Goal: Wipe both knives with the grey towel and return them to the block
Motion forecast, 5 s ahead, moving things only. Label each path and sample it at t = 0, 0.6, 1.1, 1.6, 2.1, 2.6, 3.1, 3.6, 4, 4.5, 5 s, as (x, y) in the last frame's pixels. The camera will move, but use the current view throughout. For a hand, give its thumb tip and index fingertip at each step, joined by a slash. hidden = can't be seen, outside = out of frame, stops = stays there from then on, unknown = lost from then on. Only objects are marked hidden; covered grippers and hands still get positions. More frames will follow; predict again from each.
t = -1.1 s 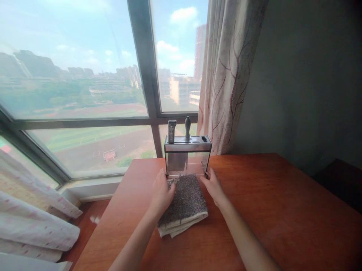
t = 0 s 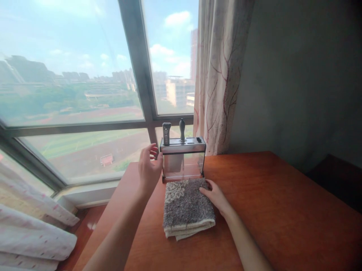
steel cleaver with black handle: (171, 154) (171, 153) (172, 139) (164, 112) (165, 161) (178, 208) (169, 200) (158, 190) (165, 192) (164, 187) (170, 191)
grey fluffy towel: (188, 206) (188, 206) (188, 206) (188, 206) (188, 206) (202, 201) (179, 191) (175, 195) (182, 205) (186, 216) (191, 221)
left hand: (161, 155)/(158, 145) (170, 139)/(168, 141) (171, 122)/(170, 122) (159, 90)/(158, 90) (158, 129)/(159, 132) (167, 171)/(169, 171) (165, 172)/(168, 173) (148, 171)/(152, 170) (159, 174)/(164, 173) (149, 171)/(155, 170) (156, 175)/(162, 175)
right hand: (200, 188)/(201, 181) (200, 188)/(202, 180) (200, 188)/(202, 179) (200, 188)/(202, 179) (199, 188)/(203, 177) (204, 184)/(202, 182) (182, 213)/(174, 200) (180, 212)/(168, 204) (179, 205)/(191, 176) (180, 207)/(181, 191) (185, 207)/(183, 193)

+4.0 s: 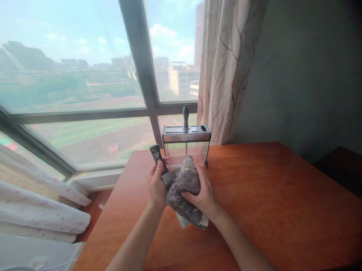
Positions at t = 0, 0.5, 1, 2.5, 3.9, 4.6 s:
steel cleaver with black handle: (168, 179) (167, 175) (173, 178) (176, 182) (173, 181) (168, 178)
grey fluffy towel: (186, 192) (189, 203) (194, 207) (197, 206) (192, 204) (192, 207)
left hand: (162, 162)/(167, 161) (151, 159)/(157, 158) (158, 163)/(165, 163) (165, 166)/(171, 168) (163, 164)/(169, 165) (147, 163)/(154, 164)
right hand: (182, 192)/(194, 165) (184, 195)/(184, 179) (188, 194)/(186, 181) (191, 193)/(189, 181) (187, 190)/(187, 179) (184, 202)/(184, 181)

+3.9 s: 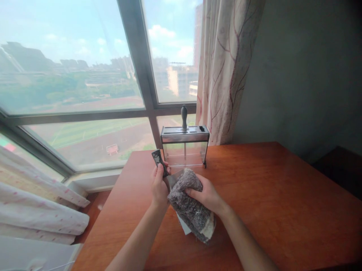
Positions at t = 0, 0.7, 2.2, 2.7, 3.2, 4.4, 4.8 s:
grey fluffy towel: (191, 205) (190, 208) (195, 203) (197, 201) (197, 204) (192, 209) (192, 206)
left hand: (162, 164)/(167, 166) (145, 164)/(152, 165) unknown
right hand: (185, 191)/(185, 179) (182, 202)/(183, 181) (189, 192)/(188, 180) (191, 188)/(190, 177) (190, 194)/(188, 179) (184, 200)/(182, 186) (184, 194)/(183, 180)

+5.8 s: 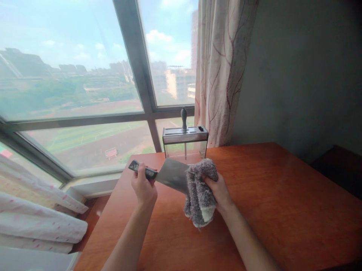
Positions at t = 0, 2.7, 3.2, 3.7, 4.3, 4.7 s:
steel cleaver with black handle: (169, 175) (189, 166) (191, 169) (193, 158) (201, 161) (198, 164)
grey fluffy towel: (200, 193) hidden hidden (213, 183) (214, 173) (221, 171)
left hand: (142, 163)/(146, 169) (159, 168)/(167, 175) (164, 170)/(171, 174) (164, 167)/(172, 172) (182, 175)/(191, 179) (176, 173)/(186, 176)

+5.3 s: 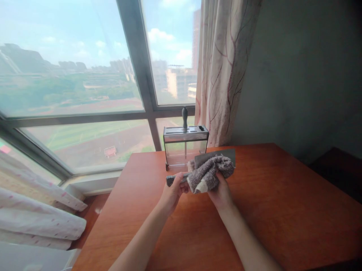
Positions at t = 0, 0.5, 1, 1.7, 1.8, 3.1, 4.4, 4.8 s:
steel cleaver with black handle: (201, 160) (195, 163) (203, 159) (193, 164) (193, 164) (183, 165) (180, 168) (178, 163)
grey fluffy towel: (209, 173) (218, 171) (203, 176) (221, 168) (219, 169) (215, 168) (208, 189) (213, 169)
left hand: (183, 174)/(191, 175) (175, 171)/(183, 174) (185, 175)/(190, 176) (172, 169)/(181, 174) (173, 170)/(181, 174) (160, 165)/(169, 169) (150, 163)/(158, 169) (150, 163)/(156, 169)
right hand: (215, 169)/(212, 166) (224, 167)/(222, 163) (208, 173)/(204, 169) (226, 166)/(225, 162) (225, 167)/(223, 162) (212, 171)/(218, 164) (215, 172)/(210, 175) (209, 176)/(214, 167)

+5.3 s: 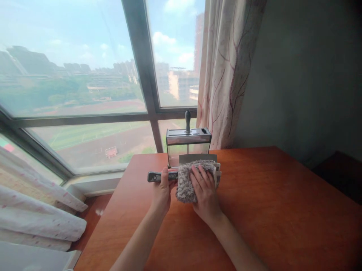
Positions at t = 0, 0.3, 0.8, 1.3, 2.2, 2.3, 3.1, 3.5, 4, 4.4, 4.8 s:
steel cleaver with black handle: (188, 160) (183, 167) (177, 178) (187, 165) (189, 167) (186, 168) (192, 168) (188, 165) (181, 167) (178, 172) (183, 181)
grey fluffy towel: (196, 181) (207, 173) (202, 177) (216, 169) (217, 178) (212, 183) (214, 180) (215, 179) (211, 191) (212, 200) (213, 204)
left hand: (168, 169)/(174, 171) (169, 168)/(174, 171) (175, 170)/(179, 174) (167, 168)/(172, 171) (169, 168)/(173, 172) (165, 167)/(170, 172) (172, 168)/(176, 172) (169, 167)/(173, 170) (155, 162)/(160, 166) (156, 153)/(160, 160) (167, 150)/(169, 159)
right hand: (196, 191)/(189, 173) (206, 184)/(202, 165) (198, 186)/(192, 168) (217, 178)/(220, 160) (222, 174)/(221, 169) (214, 175)/(214, 170) unknown

